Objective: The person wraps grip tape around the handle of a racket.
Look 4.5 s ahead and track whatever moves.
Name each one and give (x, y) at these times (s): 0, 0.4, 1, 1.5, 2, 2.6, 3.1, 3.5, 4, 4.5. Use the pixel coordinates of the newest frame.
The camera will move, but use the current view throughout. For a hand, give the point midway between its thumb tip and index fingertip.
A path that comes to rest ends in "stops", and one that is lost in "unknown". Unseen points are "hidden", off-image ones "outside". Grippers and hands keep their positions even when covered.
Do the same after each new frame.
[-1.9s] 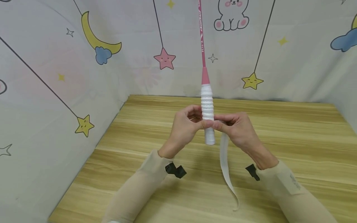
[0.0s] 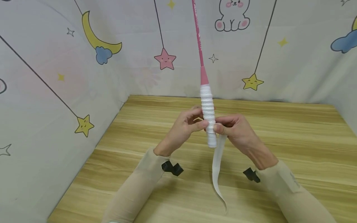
pink badminton racket: (204, 76) (211, 75) (207, 73) (200, 72) (205, 71) (204, 72) (213, 70) (216, 70) (212, 70) (206, 70)
white grip tape: (219, 147) (219, 146) (223, 146) (223, 146) (221, 146) (221, 146) (221, 145) (222, 141) (226, 143) (228, 144)
left hand: (208, 118) (207, 118) (206, 115) (205, 114) (205, 114) (206, 117) (207, 111) (208, 114) (207, 112) (205, 112)

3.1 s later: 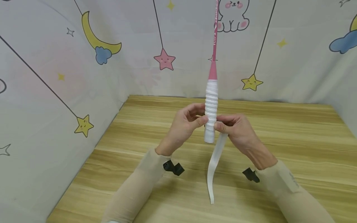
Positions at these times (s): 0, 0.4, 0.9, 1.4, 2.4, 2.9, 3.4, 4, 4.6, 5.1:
pink badminton racket: (213, 71) (215, 71) (211, 71) (205, 70) (206, 68) (207, 68) (210, 70) (206, 70) (202, 70) (200, 70)
white grip tape: (220, 145) (222, 141) (226, 143) (227, 144) (222, 142) (218, 140) (219, 139) (232, 147) (230, 143) (226, 142)

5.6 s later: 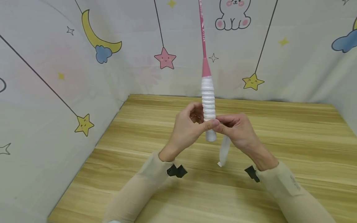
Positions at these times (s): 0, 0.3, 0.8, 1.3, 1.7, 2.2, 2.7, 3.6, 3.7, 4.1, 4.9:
white grip tape: (226, 141) (227, 141) (231, 141) (228, 141) (224, 142) (223, 141) (225, 140) (208, 120) (207, 117) (208, 116) (211, 112)
right hand: (205, 122) (208, 122) (208, 125) (207, 126) (205, 128) (206, 126) (207, 125) (208, 128) (208, 128) (207, 129) (208, 125)

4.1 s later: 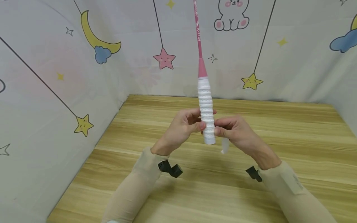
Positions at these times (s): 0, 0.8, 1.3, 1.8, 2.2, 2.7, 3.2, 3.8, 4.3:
pink badminton racket: (202, 68) (207, 67) (210, 65) (208, 64) (208, 62) (209, 62) (207, 60) (197, 64) (195, 62)
white grip tape: (207, 115) (210, 112) (209, 109) (208, 108) (209, 108) (208, 108) (210, 105) (203, 105) (202, 104)

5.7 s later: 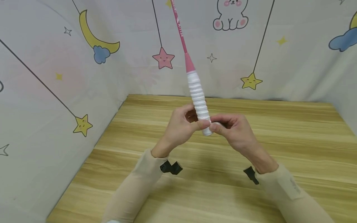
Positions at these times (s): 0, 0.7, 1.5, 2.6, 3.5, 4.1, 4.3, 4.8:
pink badminton racket: (189, 63) (190, 65) (195, 61) (184, 65) (183, 64) (192, 61) (194, 61) (196, 63)
right hand: (204, 123) (205, 128) (204, 127) (203, 128) (210, 129) (206, 129) (205, 129) (202, 132)

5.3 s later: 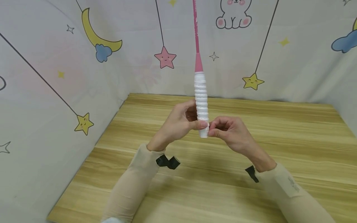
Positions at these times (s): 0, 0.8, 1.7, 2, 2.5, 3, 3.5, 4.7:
pink badminton racket: (199, 63) (196, 58) (176, 60) (176, 64) (171, 72) (180, 92) (187, 101) (197, 117)
white grip tape: (202, 104) (203, 103) (199, 96) (199, 96) (201, 96) (216, 102) (227, 107) (234, 119)
left hand: (204, 117) (207, 110) (205, 103) (206, 104) (210, 103) (196, 98) (178, 97) (184, 115)
right hand: (205, 132) (210, 130) (214, 118) (214, 117) (216, 111) (234, 105) (243, 107) (246, 120)

